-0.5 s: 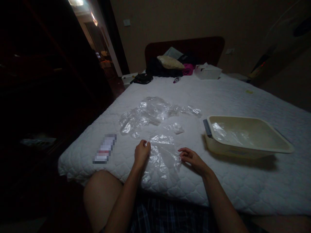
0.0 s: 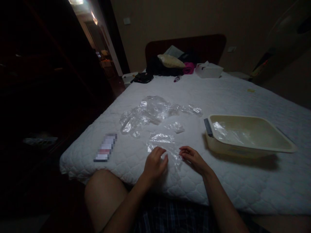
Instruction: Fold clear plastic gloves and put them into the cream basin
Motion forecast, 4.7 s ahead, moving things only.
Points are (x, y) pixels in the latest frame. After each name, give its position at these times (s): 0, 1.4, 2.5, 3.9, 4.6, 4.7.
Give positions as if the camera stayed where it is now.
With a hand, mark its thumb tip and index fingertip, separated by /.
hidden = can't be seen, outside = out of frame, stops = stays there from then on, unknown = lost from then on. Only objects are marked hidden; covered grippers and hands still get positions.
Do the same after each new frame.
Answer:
left hand: (166, 155)/(167, 153) (175, 165)/(177, 162) (175, 166)/(178, 161) (174, 167)/(175, 162) stops
right hand: (182, 154)/(180, 150) (185, 152)/(180, 148) (188, 165)/(183, 161) (177, 154)/(176, 152) stops

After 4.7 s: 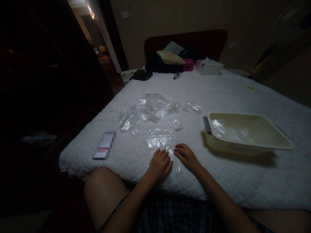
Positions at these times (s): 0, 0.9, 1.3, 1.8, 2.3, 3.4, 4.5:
clear plastic glove: (163, 149) (164, 153) (164, 156) (165, 157) (164, 157) (166, 157) (166, 159)
left hand: (172, 163)/(172, 159) (147, 142)/(147, 141) (151, 144)/(150, 142) (151, 144)/(149, 145) (151, 144)/(150, 145) (151, 144)/(150, 142) (152, 146)/(150, 142)
right hand: (176, 152)/(173, 151) (182, 144)/(181, 144) (178, 149)/(178, 147) (179, 148)/(180, 147) (177, 152)/(178, 152) (175, 140)/(175, 138) (176, 142)/(175, 141)

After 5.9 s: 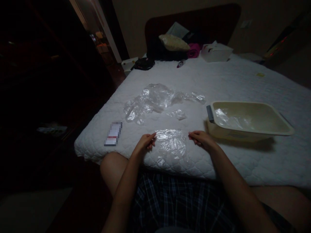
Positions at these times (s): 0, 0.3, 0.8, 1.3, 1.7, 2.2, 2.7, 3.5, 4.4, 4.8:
left hand: (156, 133)/(156, 139) (158, 138)/(157, 141) (159, 139)/(157, 138) (158, 138)/(157, 136) (159, 142)/(160, 135) (161, 138)/(160, 136) (160, 138)/(161, 135) (154, 138)/(158, 136) (155, 138)/(157, 139) (159, 143)/(158, 142)
right hand: (189, 133)/(190, 138) (184, 134)/(185, 138) (183, 135)/(184, 135) (185, 135)/(186, 135) (185, 135)/(186, 135) (185, 135)/(187, 135) (186, 136)/(187, 135) (190, 135)/(188, 135) (185, 136)/(186, 138) (183, 141)/(185, 141)

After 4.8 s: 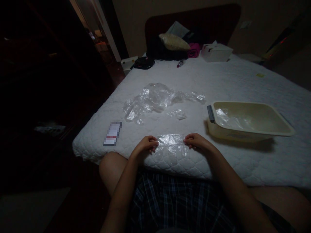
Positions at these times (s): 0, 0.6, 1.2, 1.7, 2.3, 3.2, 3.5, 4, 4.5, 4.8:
left hand: (159, 143)/(158, 142) (160, 137)/(158, 135) (160, 139)/(158, 136) (160, 141)/(160, 138) (159, 140)/(159, 138) (158, 148)/(163, 142) (157, 148)/(164, 145) (163, 149)/(164, 150) (160, 147)/(162, 148) (158, 142)/(161, 142)
right hand: (183, 141)/(185, 141) (183, 136)/(184, 135) (183, 138)/(183, 136) (183, 139)/(183, 137) (185, 140)/(186, 139) (190, 149)/(186, 150) (178, 146)/(177, 144) (171, 149)/(174, 148) (176, 150)/(177, 148) (173, 158)/(173, 154)

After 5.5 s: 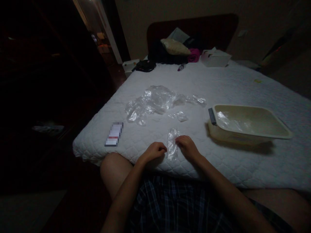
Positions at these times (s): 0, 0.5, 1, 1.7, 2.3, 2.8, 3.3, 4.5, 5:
clear plastic glove: (173, 144) (172, 145) (173, 145) (171, 139) (172, 135) (170, 135) (170, 135) (171, 136) (173, 143)
left hand: (163, 151)/(167, 152) (163, 146)/(166, 144) (167, 146)/(169, 145) (168, 144)/(169, 146) (168, 140)/(167, 143) (168, 140)/(167, 143) (165, 136)/(165, 143) (165, 139)/(169, 136) (168, 142)/(169, 147)
right hand: (179, 143)/(176, 144) (181, 142)/(176, 141) (180, 147)/(175, 144) (178, 144)/(176, 144) (177, 139)/(177, 134) (176, 139)/(173, 132) (175, 139)/(173, 133) (178, 137)/(174, 134) (182, 137)/(178, 135)

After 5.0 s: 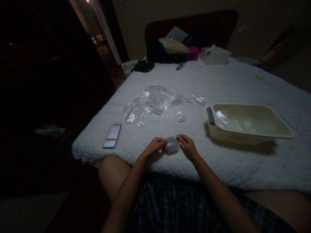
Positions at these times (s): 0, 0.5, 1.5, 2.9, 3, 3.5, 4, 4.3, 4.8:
clear plastic glove: (171, 144) (171, 146) (189, 133) (249, 129) (249, 129) (246, 128) (244, 128) (243, 128) (238, 128)
left hand: (166, 144)/(167, 148) (168, 145)/(168, 149) (159, 136)/(164, 136) stops
right hand: (180, 137)/(177, 136) (175, 144)/(173, 140) (194, 132)/(193, 130) (247, 125)/(247, 120) (247, 125)/(246, 122) unknown

